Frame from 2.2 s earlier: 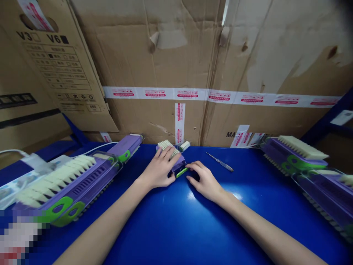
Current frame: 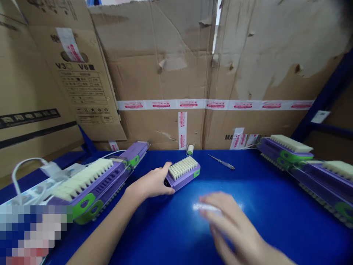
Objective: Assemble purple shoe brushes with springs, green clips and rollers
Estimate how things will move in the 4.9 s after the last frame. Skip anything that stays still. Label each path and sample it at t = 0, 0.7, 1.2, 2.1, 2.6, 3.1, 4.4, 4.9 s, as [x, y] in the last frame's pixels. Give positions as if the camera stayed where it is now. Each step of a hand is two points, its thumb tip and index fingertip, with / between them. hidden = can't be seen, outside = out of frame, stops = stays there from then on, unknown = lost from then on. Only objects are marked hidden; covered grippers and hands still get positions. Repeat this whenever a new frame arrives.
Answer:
purple shoe brush body: [183, 172] [189, 175] [191, 177] [188, 179] [186, 189] [166, 167] stops
white roller with green ends: [190, 149] [190, 149] [190, 149] [190, 149] [190, 149] [192, 151] hidden [201, 155]
left hand: [174, 192]/[173, 165] [171, 183]/[175, 161] [174, 186]/[175, 170] [186, 196]/[193, 169] [196, 195]/[196, 177] [176, 162]/[173, 158] [179, 172]/[175, 159] [174, 182]/[174, 159]
right hand: [210, 240]/[200, 226] [197, 177]/[197, 159] [199, 187]/[198, 159] [197, 174]/[195, 163] [195, 168]/[192, 160] [189, 157]/[191, 152] [204, 159]/[207, 153] [201, 156]/[198, 153]

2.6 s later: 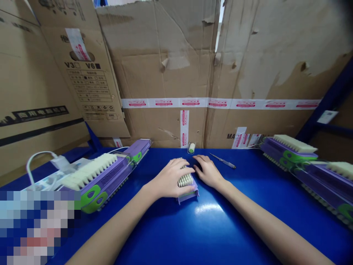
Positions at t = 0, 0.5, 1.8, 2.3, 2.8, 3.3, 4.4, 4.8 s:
purple shoe brush body: [186, 184] [167, 163] [170, 163] [170, 163] [172, 161] stops
white roller with green ends: [191, 148] [193, 148] hidden [202, 152] [190, 164] stops
clear plastic cover: hidden hidden [205, 154] [208, 156] [212, 158] stops
left hand: [195, 190]/[196, 173] [177, 158]/[174, 155] [180, 168]/[176, 155] [175, 177]/[175, 156] [183, 175]/[181, 152] [182, 172]/[183, 151] [183, 166]/[183, 152] [182, 166]/[183, 153]
right hand: [196, 165]/[192, 157] [190, 154]/[192, 150] [204, 157]/[208, 151] [202, 153]/[199, 150] [189, 158]/[192, 155] [190, 159]/[189, 150] [190, 160]/[188, 142] [186, 161]/[188, 143]

